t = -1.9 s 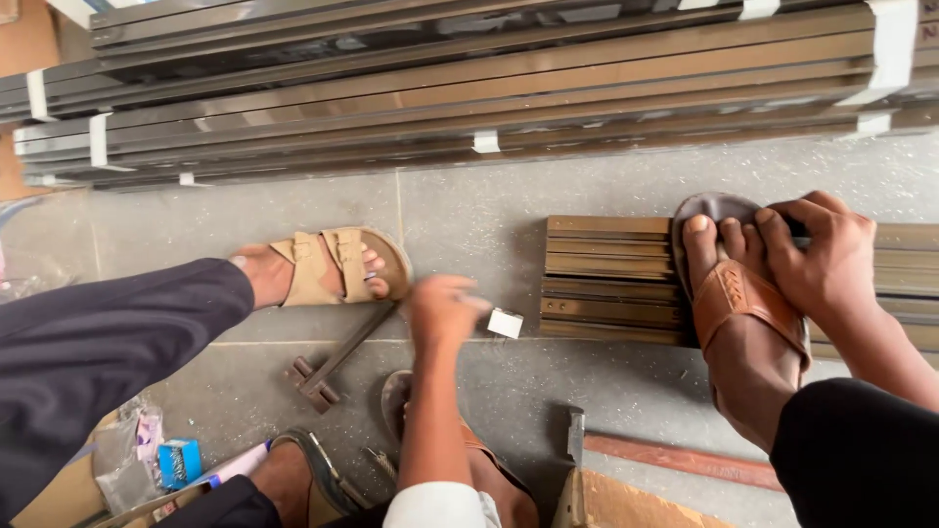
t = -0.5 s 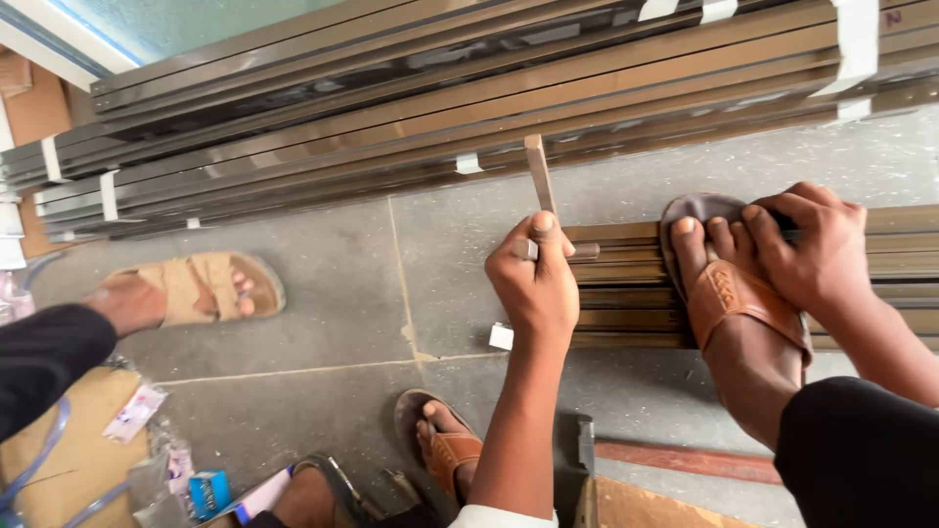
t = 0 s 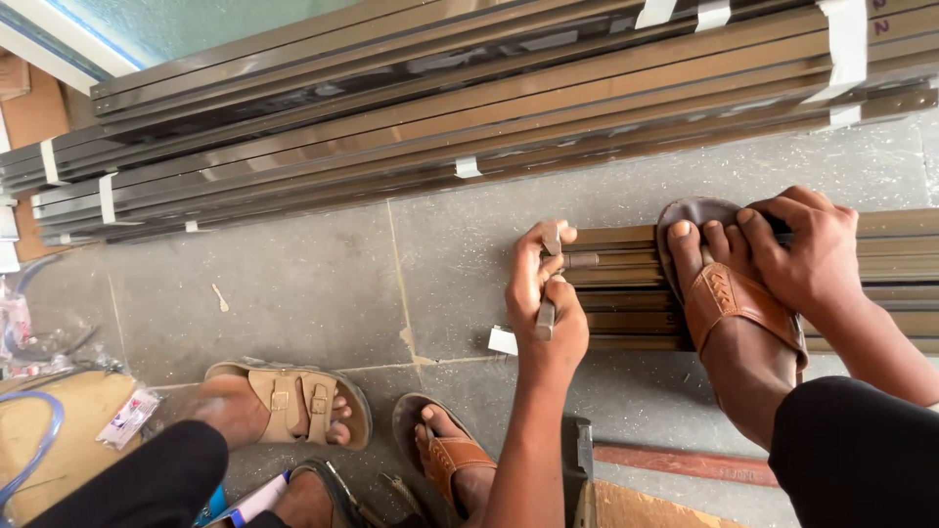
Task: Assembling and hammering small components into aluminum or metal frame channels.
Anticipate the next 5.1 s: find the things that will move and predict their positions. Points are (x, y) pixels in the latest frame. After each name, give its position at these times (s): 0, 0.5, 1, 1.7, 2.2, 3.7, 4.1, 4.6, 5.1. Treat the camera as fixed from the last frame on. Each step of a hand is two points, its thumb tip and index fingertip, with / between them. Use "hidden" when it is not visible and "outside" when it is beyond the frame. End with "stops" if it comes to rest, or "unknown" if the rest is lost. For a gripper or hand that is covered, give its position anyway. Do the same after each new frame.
T-shaped steel tool: (552, 264) (546, 268) (547, 258) (511, 234) (549, 261) (533, 268) (535, 281) (532, 318) (535, 333)
left hand: (546, 288)/(561, 224) (543, 275)/(560, 248) (543, 264)/(552, 218) (508, 246)/(470, 182) (537, 290)/(522, 205) (534, 272)/(505, 206) (521, 305)/(516, 233) (533, 327)/(552, 287) (541, 317)/(552, 311)

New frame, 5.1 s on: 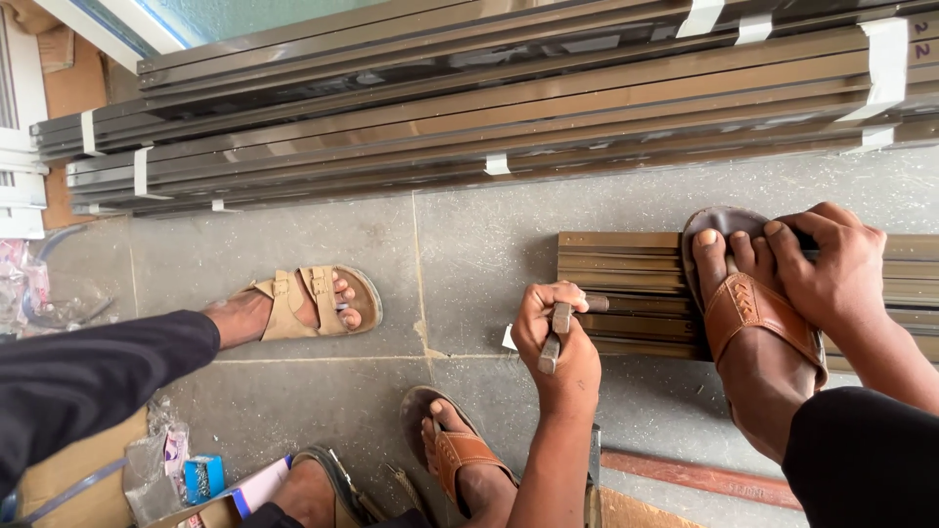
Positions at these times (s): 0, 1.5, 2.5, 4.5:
T-shaped steel tool: (559, 323) (563, 355) (482, 296) (322, 399)
bundle of bronze channels: (646, 326) (646, 326) (646, 326) (744, 359)
left hand: (563, 309)/(576, 303) (561, 364)/(580, 324) (442, 295)/(434, 247) (599, 300)/(585, 253)

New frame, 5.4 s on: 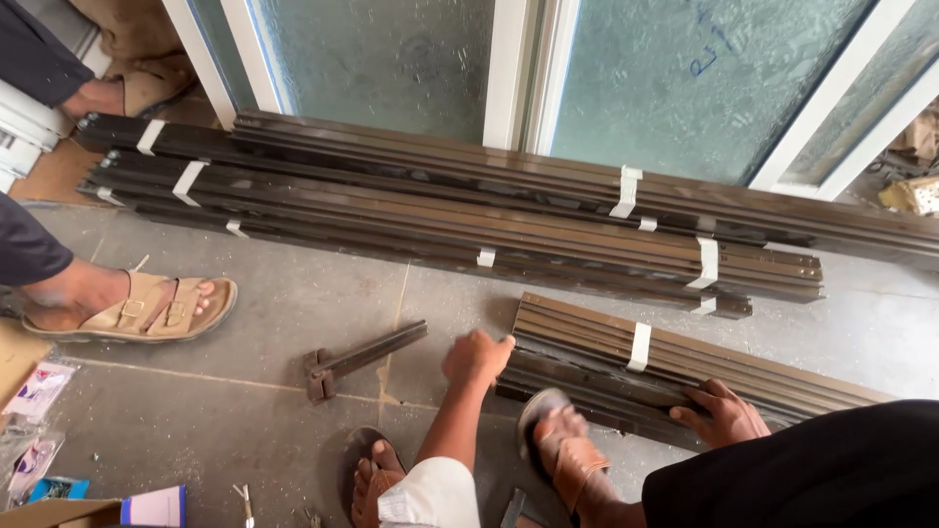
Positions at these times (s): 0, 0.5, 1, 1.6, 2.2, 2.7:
taped bundle of bronze channels: (646, 349) (637, 353) (667, 365) (667, 364) (662, 354) (660, 355)
bundle of bronze channels: (616, 403) (631, 416) (646, 413) stops
left hand: (512, 337)/(491, 354) (514, 343)/(514, 297) (532, 362)/(518, 299) (548, 312)/(517, 333) (541, 309)/(518, 327) (537, 318)/(517, 324)
right hand: (674, 413)/(686, 393) (705, 415)/(703, 410) (700, 423)/(703, 396) (709, 378)/(713, 351) (715, 365)/(722, 337) (707, 372)/(722, 340)

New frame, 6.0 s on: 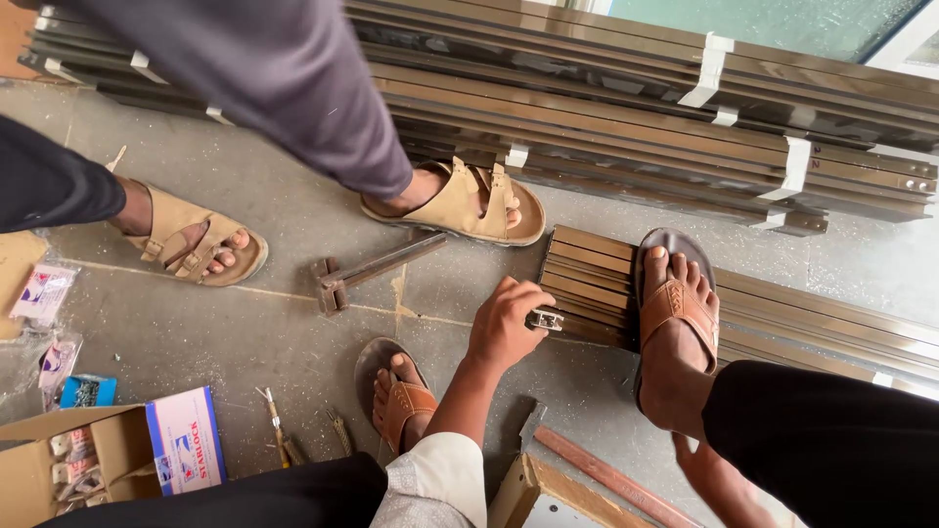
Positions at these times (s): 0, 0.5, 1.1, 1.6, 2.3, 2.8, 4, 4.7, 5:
small metal roller bracket: (544, 318) (552, 326) (547, 333) (543, 331) (543, 330) (555, 340) (555, 340) (566, 347) (569, 345)
hammer with reddish handle: (587, 463) (587, 463) (596, 462) (645, 421) (629, 393) (617, 392) (663, 457) (653, 453) (652, 450)
left hand: (545, 324)/(549, 302) (544, 322)/(546, 314) (542, 329)/(545, 316) (540, 327)/(542, 319) (535, 318)/(535, 316) (549, 311)/(556, 282) (542, 315)/(548, 298) (583, 365)/(577, 312) (577, 363)/(574, 325)
right hand: (676, 507)/(705, 483) (651, 470)/(690, 432) (647, 509)/(651, 488) (654, 493)/(674, 485) (644, 469)/(657, 421) (642, 470)/(651, 414) outside (667, 478)/(671, 457) (658, 474)/(662, 451)

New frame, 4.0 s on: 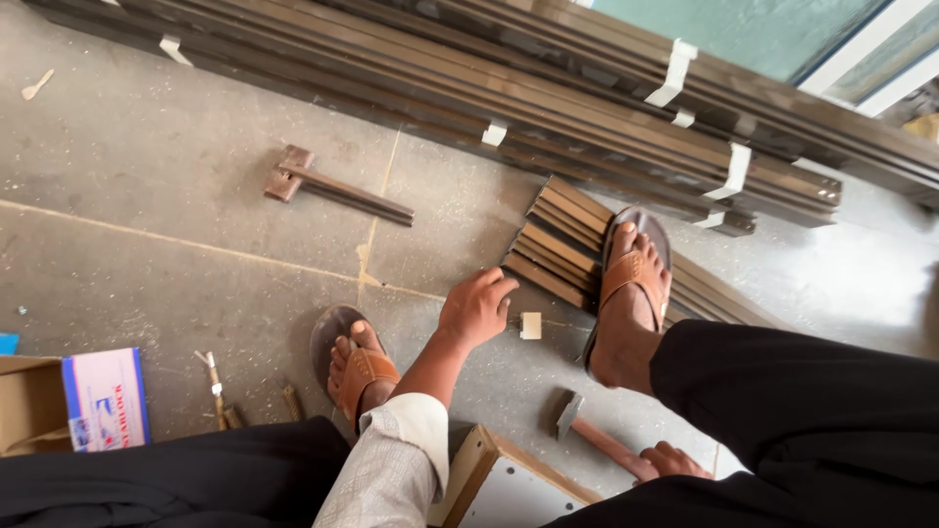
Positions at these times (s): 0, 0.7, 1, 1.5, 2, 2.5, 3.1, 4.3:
small metal roller bracket: (530, 326) (536, 326) (538, 325) (530, 312) (531, 302) (539, 287) (534, 262) (536, 281)
left hand: (506, 299)/(513, 283) (540, 349)/(538, 298) (534, 347)/(534, 311) (520, 329)/(531, 300) (519, 318)/(539, 294) (537, 296)/(546, 262) (528, 274)/(533, 254) (521, 290)/(525, 264)
right hand: outside/(642, 515) (609, 457)/(611, 438) (600, 453)/(604, 433) (595, 451)/(602, 435) (593, 447)/(602, 435) (590, 442)/(601, 437) (589, 435)/(600, 433) (598, 458)/(608, 441)

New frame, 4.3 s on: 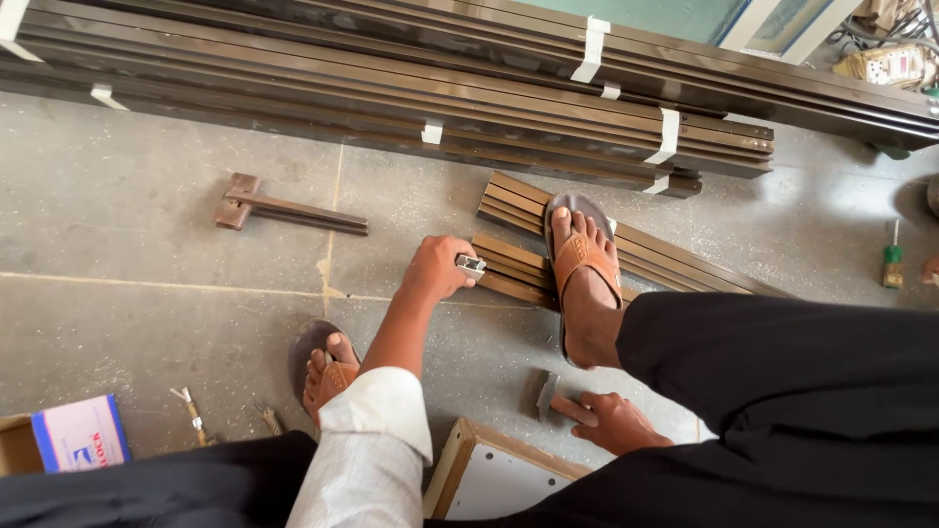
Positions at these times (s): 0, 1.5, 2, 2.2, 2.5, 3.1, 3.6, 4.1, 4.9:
small metal roller bracket: (469, 265) (476, 296) (480, 291) (479, 289) (480, 295) (479, 291) (474, 290) (488, 308) (492, 287)
hammer with reddish handle: (569, 408) (576, 425) (580, 426) (570, 413) (553, 373) (548, 332) (525, 328) (555, 349) (561, 356)
left hand: (473, 283)/(472, 258) (464, 285)/(467, 289) (466, 293)/(470, 285) (465, 292)/(473, 282) (467, 291)/(474, 286) (465, 283)/(471, 286) (461, 289)/(469, 289) (463, 285)/(469, 296) (482, 285)/(482, 285)
right hand: (576, 434)/(584, 416) (575, 449)/(590, 430) (579, 449)/(586, 427) (575, 443)/(583, 427) (570, 415)/(574, 406) (562, 380)/(558, 345) (549, 376)/(553, 352) (572, 401)/(579, 378) (574, 407)/(581, 386)

